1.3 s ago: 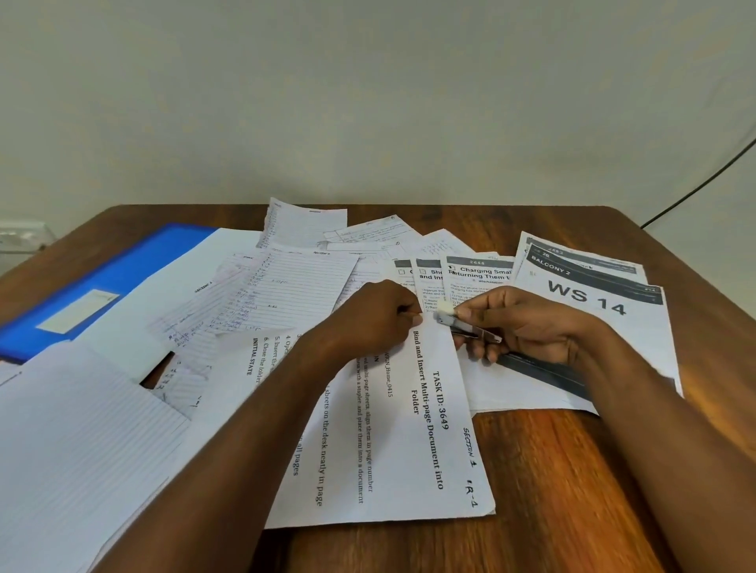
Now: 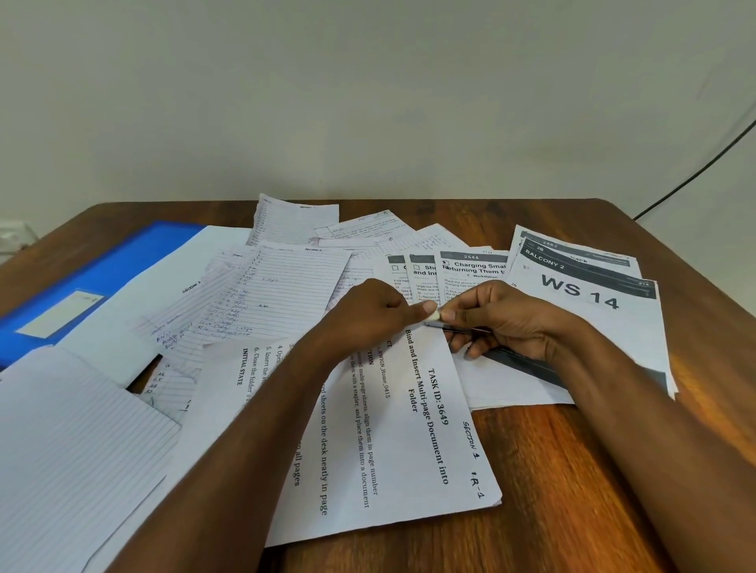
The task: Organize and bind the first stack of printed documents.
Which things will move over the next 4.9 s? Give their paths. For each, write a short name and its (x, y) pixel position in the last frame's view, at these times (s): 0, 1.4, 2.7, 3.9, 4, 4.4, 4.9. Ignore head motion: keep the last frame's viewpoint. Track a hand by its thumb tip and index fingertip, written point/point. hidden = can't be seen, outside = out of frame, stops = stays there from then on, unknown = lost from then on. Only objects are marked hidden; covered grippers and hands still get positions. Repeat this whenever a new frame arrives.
small metal stapler: (456, 326) (458, 318) (714, 346) outside stops
Task ID 3649 document stack: (348, 428) (348, 430) (346, 420) (370, 409) (385, 418) (475, 378) (672, 417)
left hand: (432, 302)/(390, 323) (413, 322)/(410, 319) (424, 325)/(415, 330) (433, 287)/(425, 290) (431, 269)/(423, 278) (390, 246)/(384, 255) (551, 361)/(553, 336)
right hand: (444, 319)/(435, 323) (454, 314)/(441, 317) (699, 353)/(716, 358) (633, 353)/(610, 363) (608, 352)/(565, 370) (535, 388)/(528, 363) (752, 413)/(725, 387)

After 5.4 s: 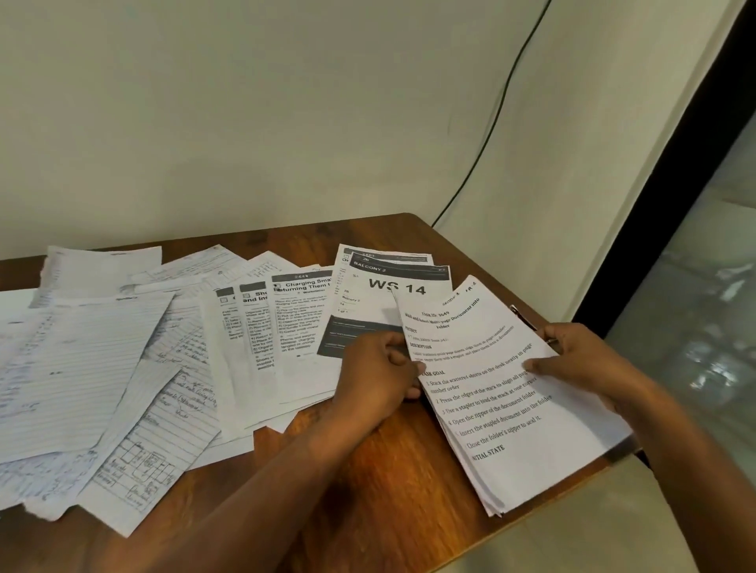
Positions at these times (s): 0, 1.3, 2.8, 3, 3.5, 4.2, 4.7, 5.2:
Task ID 3649 document stack: (493, 384) (474, 380) (405, 335) stops
WS 14 cover sheet: (384, 307) (384, 307) (378, 303) (379, 302) (320, 315) (239, 320) (237, 362) (235, 360)
Curtain Tie-back sheet: (384, 255) (384, 255) (379, 249) (380, 252) (322, 239) (231, 216) (188, 243) (191, 246)
left hand: (422, 365)/(414, 343) (406, 375)/(394, 352) (341, 312)/(319, 298) (346, 313)/(338, 308) (263, 325)/(253, 321) (167, 367)/(172, 359) (167, 320)/(164, 306) (167, 324)/(161, 309)
right hand: (523, 372)/(524, 357) (513, 361)/(521, 353) (396, 311)/(414, 293) (399, 311)/(418, 293) (397, 316)/(404, 304) (278, 301)/(299, 275) (275, 330)/(275, 303) (275, 336)/(277, 305)

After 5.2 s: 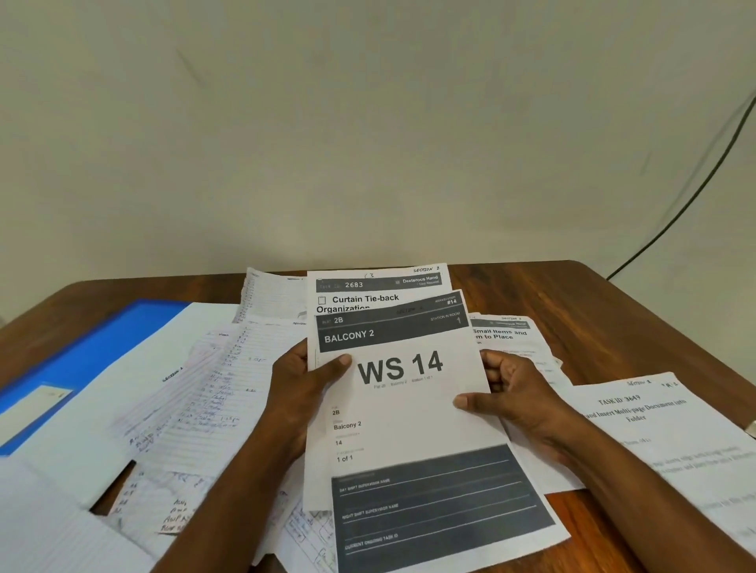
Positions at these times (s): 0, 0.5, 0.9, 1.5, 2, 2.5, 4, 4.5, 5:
WS 14 cover sheet: (413, 418) (425, 425) (436, 406) (393, 381) (259, 378) (276, 383) (310, 402) (334, 398) (362, 396)
Curtain Tie-back sheet: (378, 287) (376, 319) (333, 424) (376, 410) (409, 398) (418, 407) (443, 420) (452, 397) (459, 388)
left hand: (349, 364)/(343, 346) (346, 356)/(311, 317) (352, 356)/(313, 320) (333, 352)/(332, 336) (214, 355)/(218, 338) (231, 354)/(232, 341) (261, 367)/(263, 351) (287, 364)/(288, 345) (308, 356)/(309, 340)
right hand: (455, 398)/(457, 362) (458, 391)/(466, 361) (482, 356)/(473, 352) (494, 337)/(475, 340) (447, 374)/(449, 347) (467, 413)/(451, 384) (415, 345)/(413, 323) (438, 306)/(426, 302) (438, 298)/(423, 295)

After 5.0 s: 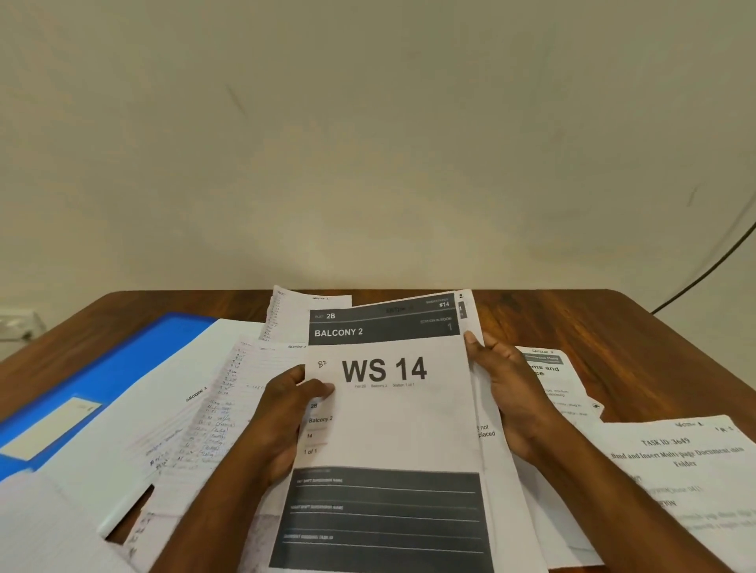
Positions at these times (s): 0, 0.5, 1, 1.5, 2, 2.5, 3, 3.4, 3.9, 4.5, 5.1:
WS 14 cover sheet: (385, 430) (401, 427) (407, 428) (415, 434) (392, 430) (338, 404) (348, 415) (352, 417) (397, 428) (443, 426) (449, 425)
Charging Small Items sheet: (555, 390) (555, 390) (555, 390) (555, 390) (556, 444) (541, 448) (541, 469) (540, 468) (537, 430) (569, 429) (575, 420)
left hand: (332, 384)/(333, 367) (341, 381)/(329, 361) (347, 382)/(349, 364) (365, 390)/(361, 370) (345, 387)/(338, 366) (296, 376)/(302, 344) (304, 382)/(310, 354) (306, 383)/(313, 358) (350, 384)/(343, 365) (378, 382)/(370, 361) (381, 389)/(375, 367)
right hand: (471, 333)/(454, 328) (440, 352)/(448, 335) (440, 359)/(443, 343) (449, 359)/(447, 348) (531, 364)/(545, 352) (516, 396)/(541, 359) (502, 377)/(506, 362) (500, 371)/(505, 362) (513, 341)/(514, 337) (504, 333)/(495, 324) (517, 313)/(499, 310)

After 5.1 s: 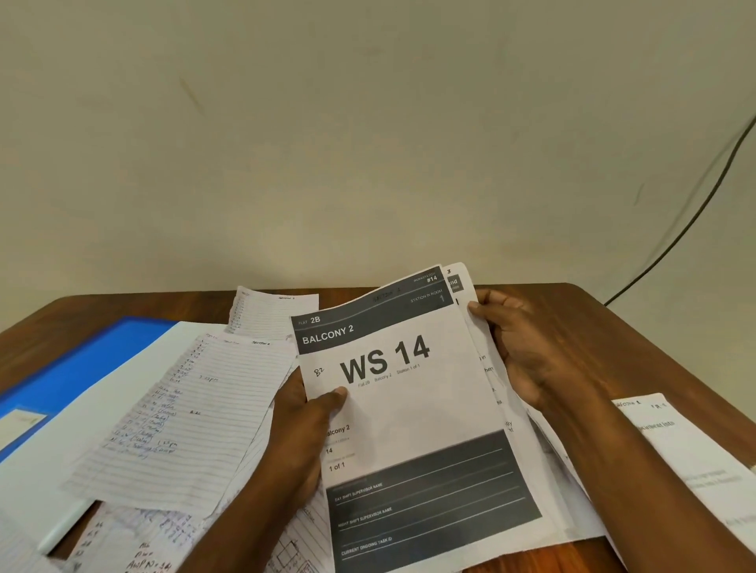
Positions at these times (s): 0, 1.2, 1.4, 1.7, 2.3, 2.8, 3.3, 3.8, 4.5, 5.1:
WS 14 cover sheet: (408, 419) (444, 351) (469, 364) (424, 458) (270, 483) (235, 466) (228, 461) (220, 456) (217, 452) (219, 458)
Shoe Rack Organization sheet: (461, 534) (461, 534) (461, 534) (461, 534) (461, 534) (480, 466) (426, 534) (357, 571) (409, 516) (410, 514)
Organize Napkins sheet: (380, 400) (380, 400) (380, 400) (380, 400) (380, 400) (380, 400) (447, 385) (425, 426) (485, 410) (535, 508)
left hand: (342, 387)/(336, 365) (336, 344)/(333, 334) (354, 354)/(366, 348) (352, 437)/(361, 417) (215, 462)/(210, 442) (172, 459)/(176, 434) (164, 454)/(164, 435) (154, 447)/(157, 431) (154, 450)/(145, 425) (155, 450)/(147, 426)
right hand: (471, 308)/(454, 305) (487, 307)/(483, 296) (517, 318)/(511, 298) (479, 396)/(465, 376) (412, 453)/(410, 431) (397, 555)/(420, 444) (396, 494)/(425, 415) (344, 563)/(397, 455) (404, 510)/(460, 467) (436, 435)/(467, 398)

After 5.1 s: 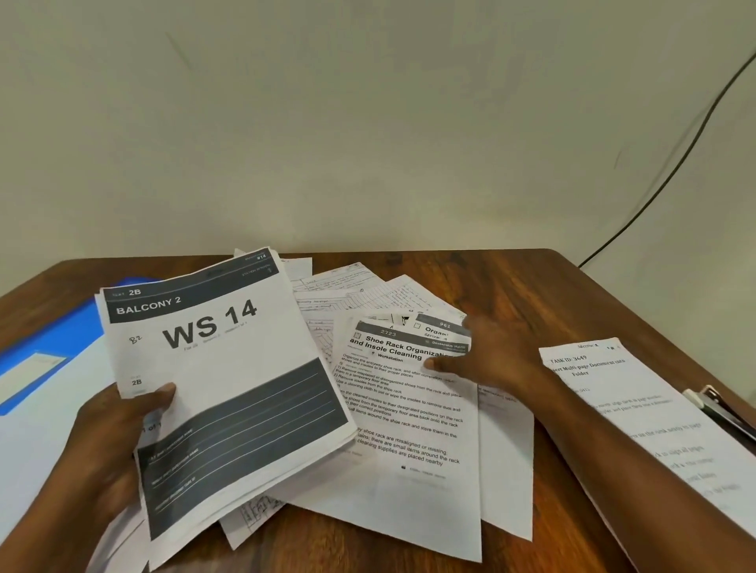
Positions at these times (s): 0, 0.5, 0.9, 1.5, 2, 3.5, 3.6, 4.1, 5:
WS 14 cover sheet: (224, 390) (238, 390) (273, 365) (358, 355) (376, 361) (353, 310) (351, 306) (354, 283) (274, 297)
Shoe Rack Organization sheet: (390, 425) (400, 419) (411, 379) (451, 367) (468, 384) hidden hidden hidden hidden
Organize Napkins sheet: (502, 437) (502, 437) (502, 437) (502, 437) (502, 437) (502, 437) (502, 437) (502, 437) (450, 418)
left hand: (168, 379)/(158, 362) (182, 379)/(179, 360) (220, 349)/(220, 334) (310, 338)/(311, 325) (330, 342)/(319, 320) (318, 315)/(306, 299) (317, 316)/(305, 297) (324, 312)/(310, 301) (263, 323)/(247, 308)
right hand: (415, 367)/(445, 340) (444, 346)/(449, 331) (439, 292)/(436, 285) (456, 275)/(445, 273) (459, 267)/(439, 271) (399, 287)/(408, 274) (408, 279)/(415, 268) (403, 290)/(414, 276) (434, 360)/(464, 327)

